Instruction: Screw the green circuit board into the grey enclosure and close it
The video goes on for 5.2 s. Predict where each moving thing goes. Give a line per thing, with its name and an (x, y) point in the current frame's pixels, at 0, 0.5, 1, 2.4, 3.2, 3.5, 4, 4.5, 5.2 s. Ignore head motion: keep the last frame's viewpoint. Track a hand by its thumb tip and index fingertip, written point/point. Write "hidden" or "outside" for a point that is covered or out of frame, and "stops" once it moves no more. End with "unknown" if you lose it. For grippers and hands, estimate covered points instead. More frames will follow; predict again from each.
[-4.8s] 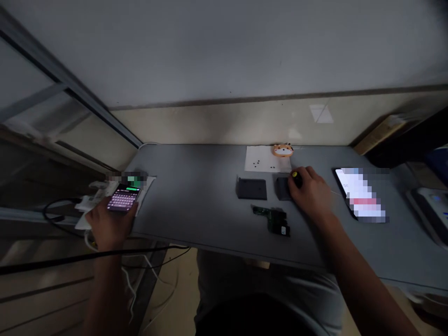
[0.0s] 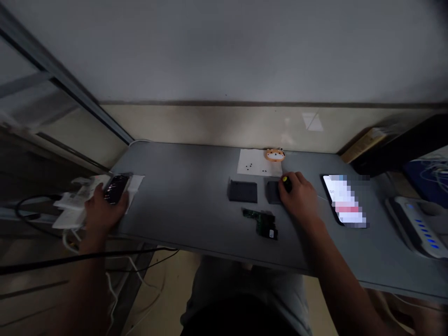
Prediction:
black smartphone with dark screen: hidden hidden (118, 184) (113, 194) stops
black and yellow screwdriver: (287, 184) (288, 183) (286, 184) (296, 186) (281, 232) (280, 230) (276, 229) (277, 231) (270, 194)
green circuit board: (263, 223) (263, 223) (263, 223) (263, 223) (261, 223) (261, 219) (262, 219) (261, 219) (252, 187)
right hand: (281, 181)/(279, 181) (281, 181)/(279, 180) (281, 181)/(279, 180) (289, 183)/(284, 181) (263, 232)/(267, 221) (266, 225)/(266, 213) (260, 229)/(265, 216) (261, 230)/(263, 212) (259, 197)/(259, 189)

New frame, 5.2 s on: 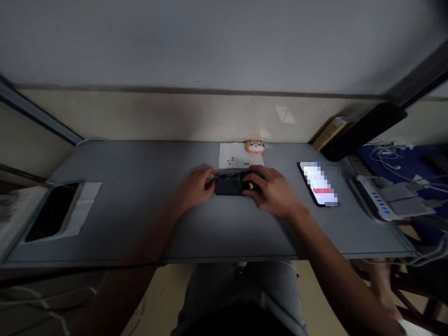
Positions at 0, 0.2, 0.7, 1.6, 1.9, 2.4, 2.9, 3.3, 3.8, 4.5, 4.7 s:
black and yellow screwdriver: (255, 187) (251, 186) (249, 186) (253, 185) (263, 180) (284, 156) (274, 156) (275, 156) (277, 157) (273, 159) (271, 160)
left hand: (212, 182)/(217, 179) (213, 181)/(217, 180) (213, 181)/(216, 182) (212, 178)/(216, 179) (223, 175)/(226, 174) (239, 198)/(244, 176) (237, 195)/(244, 176) (238, 194)/(244, 178) (235, 195)/(240, 183) (239, 187)/(239, 181) (238, 181)/(238, 184)
right hand: (244, 191)/(243, 182) (238, 187)/(238, 181) (237, 190)/(237, 183) (240, 197)/(236, 175) (251, 183)/(247, 164) (282, 139)/(279, 151) (269, 145)/(268, 155) (284, 137)/(276, 155) (281, 135)/(276, 153) (275, 138)/(273, 157) (271, 139)/(270, 158)

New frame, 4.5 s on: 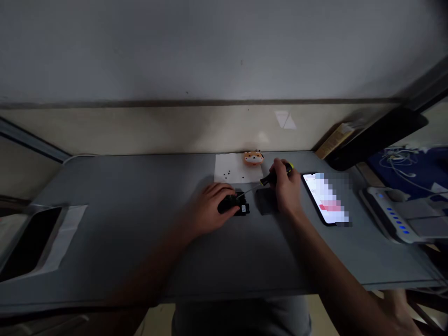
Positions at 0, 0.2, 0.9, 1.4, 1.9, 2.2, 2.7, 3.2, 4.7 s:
black and yellow screwdriver: (273, 176) (271, 177) (269, 177) (263, 182) (260, 185) (254, 188) (254, 182) (262, 180) (258, 179)
left hand: (236, 206)/(235, 198) (235, 200)/(234, 202) (235, 200)/(236, 201) (239, 216)/(241, 193) (237, 211)/(240, 199) stops
right hand: (274, 153)/(272, 173) (269, 155)/(270, 174) (269, 166)/(274, 166) (253, 175)/(260, 175) (248, 179)/(256, 179) (242, 188)/(247, 185) (240, 175)/(250, 178) (248, 171)/(262, 178) (267, 165)/(265, 174)

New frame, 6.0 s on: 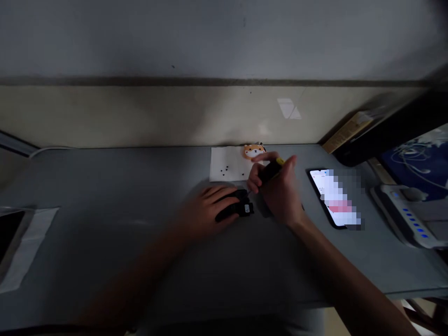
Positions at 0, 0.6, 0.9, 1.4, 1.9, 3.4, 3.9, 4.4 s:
black and yellow screwdriver: (268, 173) (265, 177) (273, 181) (273, 173) (274, 174) (273, 178) (280, 159) (266, 167)
left hand: (236, 212)/(241, 202) (236, 211)/(240, 202) (236, 211)/(241, 202) (236, 211)/(241, 202) (235, 210)/(241, 201) (236, 211)/(242, 203) (234, 209)/(240, 203) (221, 187)/(225, 183)
right hand: (287, 153)/(260, 170) (281, 151)/(267, 169) (287, 151)/(272, 169) (295, 147)/(266, 163) (297, 144)/(261, 160) (262, 164)/(264, 169) (281, 148)/(281, 159) (278, 152)/(267, 164)

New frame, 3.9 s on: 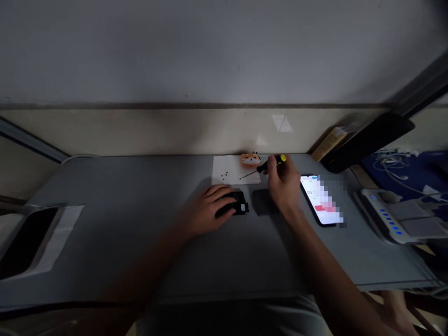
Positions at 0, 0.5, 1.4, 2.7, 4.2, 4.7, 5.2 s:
black and yellow screwdriver: (268, 165) (257, 171) (254, 175) (246, 178) (233, 177) stops
left hand: (232, 208)/(238, 203) (221, 190)/(224, 186) (219, 189)/(221, 191) (213, 195)/(222, 196) stops
right hand: (268, 156)/(270, 165) (264, 159)/(258, 169) (261, 161)/(255, 169) (243, 171)/(244, 176) (223, 173)/(233, 178) (224, 167)/(228, 173) (226, 162)/(231, 168)

